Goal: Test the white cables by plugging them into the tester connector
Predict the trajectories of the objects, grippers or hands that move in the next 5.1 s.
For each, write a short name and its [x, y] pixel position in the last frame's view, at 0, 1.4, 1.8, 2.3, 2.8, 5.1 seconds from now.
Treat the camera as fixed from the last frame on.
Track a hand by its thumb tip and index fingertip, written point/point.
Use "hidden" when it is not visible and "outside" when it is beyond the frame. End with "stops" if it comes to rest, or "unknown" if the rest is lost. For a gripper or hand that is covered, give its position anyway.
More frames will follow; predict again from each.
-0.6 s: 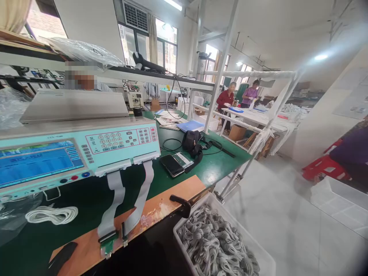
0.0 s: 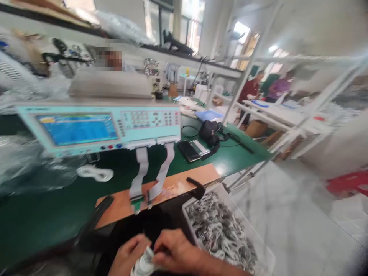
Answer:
coiled white cable: [144, 265] [151, 232] [148, 231] [149, 228] [149, 229] hidden
coiled white cable: hidden outside outside [134, 267] [142, 259] [154, 261]
right hand: [154, 257]/[152, 256] [149, 214]/[149, 220] [147, 214]/[147, 220] [145, 211]/[146, 217] [145, 212]/[145, 217] [168, 240]/[161, 245]

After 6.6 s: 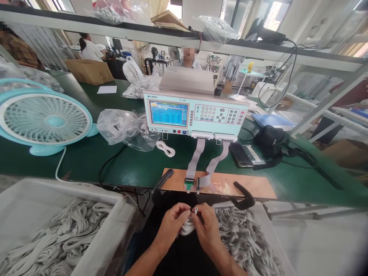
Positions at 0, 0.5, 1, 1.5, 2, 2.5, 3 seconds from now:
coiled white cable: [187, 225] [190, 230] [192, 230] [194, 223] [196, 216] stops
left hand: [190, 209]/[191, 211] [188, 226]/[187, 225] [189, 224]/[191, 224] unknown

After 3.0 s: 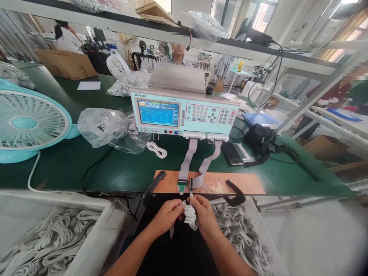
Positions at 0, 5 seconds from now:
right hand: [190, 197]/[188, 202] [189, 202]/[190, 211]

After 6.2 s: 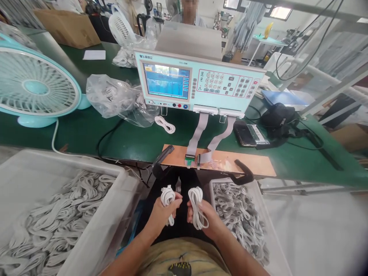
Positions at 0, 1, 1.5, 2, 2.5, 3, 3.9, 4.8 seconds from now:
coiled white cable: [197, 208] [197, 200] [186, 208] [186, 211] [189, 214] [188, 226] [187, 229] [194, 191]
coiled white cable: [168, 202] [173, 204] [171, 206] [175, 207] [174, 203] [175, 208] [176, 219] [179, 185]
left hand: [181, 199]/[180, 199] [187, 204]/[186, 200] [185, 206]/[184, 202] [187, 214]/[186, 205] [188, 208]/[186, 206] unknown
right hand: [198, 201]/[188, 204] [207, 201]/[208, 185] [198, 208]/[195, 205] [190, 209]/[187, 211] [193, 206]/[193, 209] [194, 209]/[189, 211] [187, 225]/[188, 227] [195, 175]/[195, 180]

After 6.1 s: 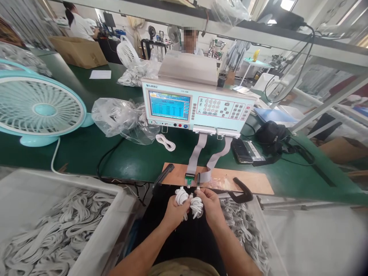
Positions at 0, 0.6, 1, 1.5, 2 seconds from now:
coiled white cable: [197, 207] [191, 204] [191, 204] [191, 202] [196, 226]
coiled white cable: [182, 199] [178, 194] [179, 195] [179, 189] hidden
left hand: [192, 198]/[188, 205] [189, 192]/[187, 197] [191, 193]/[188, 196] [191, 187]/[188, 195] unknown
right hand: [198, 191]/[196, 195] [197, 190]/[195, 195] [198, 189]/[194, 193] [197, 191]/[194, 193] [200, 207]/[201, 215]

